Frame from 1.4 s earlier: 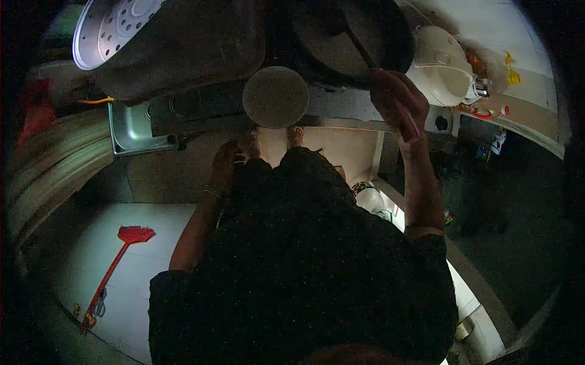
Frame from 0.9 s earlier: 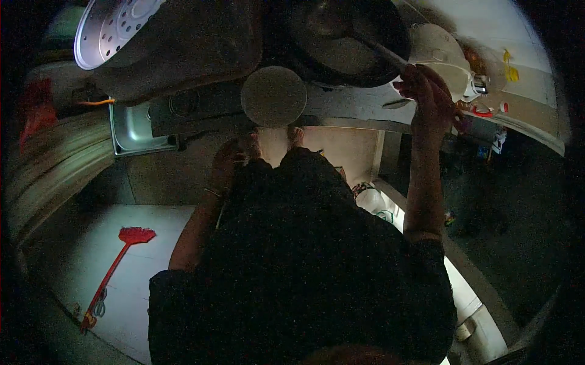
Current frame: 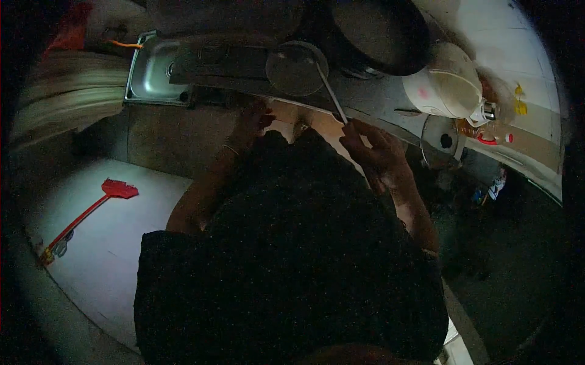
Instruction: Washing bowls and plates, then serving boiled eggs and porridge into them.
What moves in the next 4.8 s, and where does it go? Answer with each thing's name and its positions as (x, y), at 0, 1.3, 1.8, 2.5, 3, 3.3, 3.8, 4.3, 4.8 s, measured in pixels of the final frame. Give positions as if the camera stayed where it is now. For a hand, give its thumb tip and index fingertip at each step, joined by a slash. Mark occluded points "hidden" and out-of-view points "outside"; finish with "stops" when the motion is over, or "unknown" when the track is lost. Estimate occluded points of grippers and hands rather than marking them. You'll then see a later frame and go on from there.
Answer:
white ceramic bowl: (296, 68) (204, 112) (100, 104) (131, 71) (153, 57) (155, 57) (154, 55) (154, 62) (151, 55)
metal ladle with red handle: (331, 95) (397, 50) (397, 50) (397, 50) hidden hidden hidden hidden hidden
left hand: (266, 111)/(269, 110) (204, 131)/(207, 125) (112, 120)/(115, 118) (117, 71)/(119, 73) (119, 35)/(121, 30) (117, 30)/(118, 29) (118, 29)/(116, 30) (138, 68)/(138, 58) (154, 73)/(149, 68)
right hand: (347, 148)/(351, 126) (430, 88)/(417, 77) (148, 116)/(155, 108) (146, 75)/(155, 74) (162, 65)/(174, 64) (163, 65)/(176, 62) (163, 66)/(176, 57) (166, 72)/(180, 61) (164, 62)/(177, 59)

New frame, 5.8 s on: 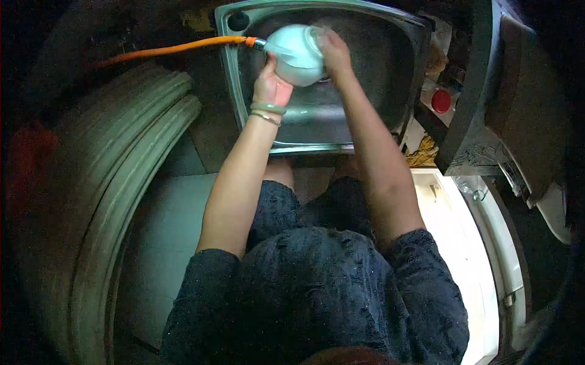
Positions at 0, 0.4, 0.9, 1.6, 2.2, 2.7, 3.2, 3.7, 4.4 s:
white ceramic bowl: (296, 55) (312, 61) (314, 62) (319, 73) (306, 57) (298, 71) (326, 92) (342, 115) (311, 86)
dark tap handle: (119, 42) (119, 42) (119, 42) (119, 42) (119, 42) (119, 42) (113, 33) (103, 33) (103, 33)
left hand: (270, 54)/(283, 46) (279, 57)/(294, 50) (279, 37)/(292, 37) (332, 50)/(328, 39) (294, 73)/(323, 70) (118, 51)/(105, 60) (103, 40)/(103, 36) (203, 41)/(183, 32) (289, 101)/(279, 78)
right hand: (315, 33)/(316, 29) (337, 68)/(341, 55) (350, 48)/(337, 50) (344, 45)/(331, 54) (339, 38)/(326, 45) (281, 39)/(289, 45) (307, 62)/(320, 67) (352, 81)/(344, 89) (340, 91)/(341, 78)

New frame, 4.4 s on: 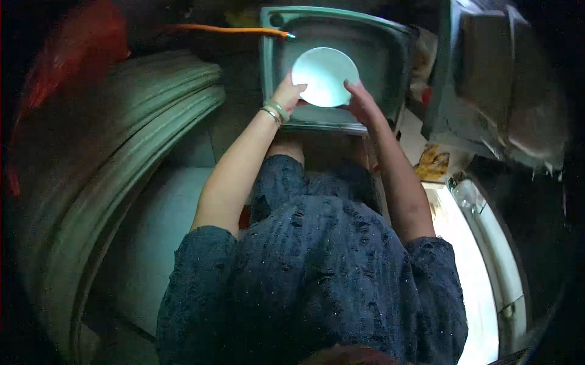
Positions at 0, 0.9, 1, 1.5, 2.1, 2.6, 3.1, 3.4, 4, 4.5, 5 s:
white ceramic bowl: (324, 77) (325, 57) (324, 59) (339, 60) (338, 68) (359, 73) (335, 85) (331, 111) (407, 184) (508, 237) (517, 157)
left hand: (307, 86)/(301, 69) (177, 16)/(176, 14) (176, 17)/(175, 15) (173, 11)/(173, 9) (171, 15)/(169, 14) (237, 48)/(219, 25) (283, 117)/(269, 97) (302, 108)/(293, 89) (363, 148)/(351, 127) (352, 138)/(344, 124) (359, 145)/(348, 132)
right hand: (346, 79)/(348, 74) (335, 66)/(344, 57) (337, 68)/(345, 57) (351, 78)/(355, 60) (338, 72)/(357, 56) (347, 93)/(361, 58) (328, 97)/(326, 62) (329, 123)/(317, 98) (436, 207)/(446, 140) (510, 229)/(505, 204) (512, 161)/(506, 150)

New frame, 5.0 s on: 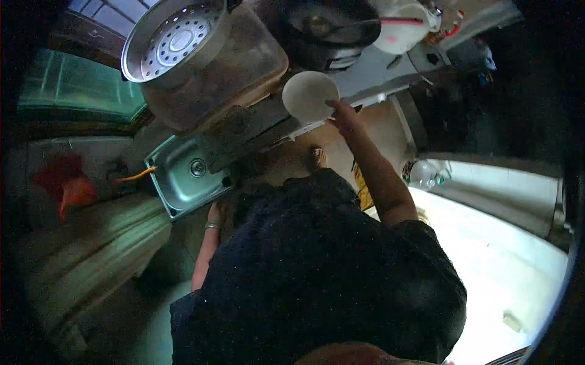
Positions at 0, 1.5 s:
metal ladle with red handle: (366, 22) outside
left hand: (226, 206)/(220, 203) (268, 200)/(263, 196)
right hand: (330, 102)/(328, 102) (387, 4)/outside

